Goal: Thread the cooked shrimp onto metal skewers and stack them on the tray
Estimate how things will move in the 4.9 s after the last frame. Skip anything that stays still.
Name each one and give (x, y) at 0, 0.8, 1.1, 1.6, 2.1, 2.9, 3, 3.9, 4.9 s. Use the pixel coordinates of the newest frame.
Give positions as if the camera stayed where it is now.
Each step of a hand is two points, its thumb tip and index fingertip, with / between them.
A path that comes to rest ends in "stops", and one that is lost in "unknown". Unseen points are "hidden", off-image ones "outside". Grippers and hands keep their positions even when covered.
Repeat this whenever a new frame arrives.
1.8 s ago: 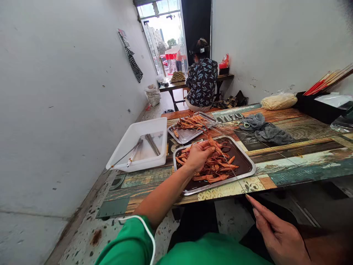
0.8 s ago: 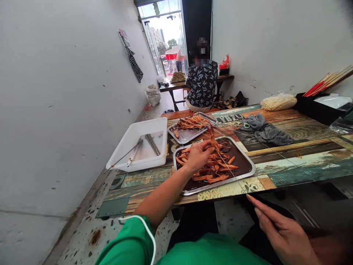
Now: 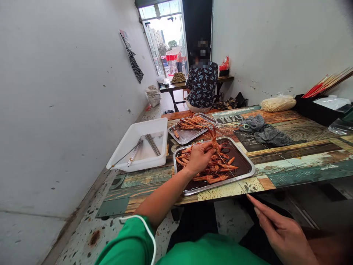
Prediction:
cooked orange shrimp: (215, 143) (214, 145) (215, 146) (215, 147) (215, 148) (216, 149) (216, 150) (218, 152) (218, 155)
left hand: (217, 151)/(222, 147) (218, 149)/(219, 147) (219, 150)/(220, 147) (219, 149)/(218, 146) (218, 149)/(217, 148) (214, 143)/(215, 144) (213, 145)/(214, 145) (214, 149)/(215, 149) (216, 149)/(218, 150)
right hand: (256, 213)/(247, 197) (250, 205)/(243, 194) (255, 211)/(246, 194) (251, 201)/(240, 193) (251, 206)/(244, 193) (253, 199)/(243, 191) (254, 199)/(243, 192) (253, 209)/(245, 194) (246, 207)/(239, 190)

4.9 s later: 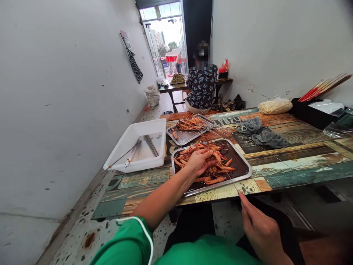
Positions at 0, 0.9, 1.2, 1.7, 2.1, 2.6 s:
thin metal skewer: (226, 172) (224, 171) (224, 169) (222, 169) (219, 168) (223, 167)
right hand: (243, 209)/(236, 192) (238, 198)/(233, 187) (242, 194)/(231, 188) (235, 197)/(230, 187) (233, 192)/(227, 185) (235, 188)/(225, 183)

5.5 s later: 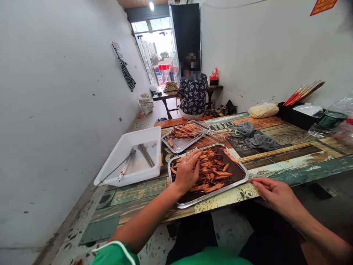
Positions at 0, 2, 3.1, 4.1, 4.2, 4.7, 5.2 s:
thin metal skewer: (239, 166) (229, 144) (195, 128) (205, 131) (205, 131) hidden hidden
cooked orange shrimp: (230, 156) (217, 136) (182, 129) (188, 130) (188, 130) hidden hidden
left hand: (198, 162)/(203, 153) (201, 167)/(204, 163) (196, 163)/(199, 158) (194, 167)/(200, 158) (195, 167)/(200, 159) stops
right hand: (253, 183)/(250, 184) (238, 153)/(235, 152) (204, 130)/(204, 131) (218, 131)/(219, 131) (219, 132)/(220, 132) (218, 133)/(218, 131) (218, 130)/(218, 128)

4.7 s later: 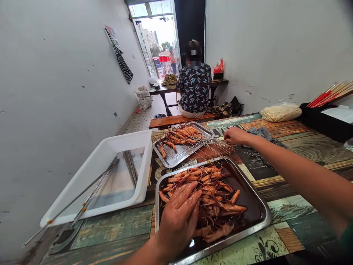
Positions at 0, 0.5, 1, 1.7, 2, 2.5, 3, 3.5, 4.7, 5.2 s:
left hand: (193, 204)/(203, 193) (194, 206)/(204, 194) (195, 206)/(206, 196) (195, 205)/(206, 195) (195, 206)/(206, 195) (196, 206)/(206, 197) (197, 208)/(207, 198) (197, 208)/(207, 199) (200, 210)/(210, 201) (200, 211)/(210, 202)

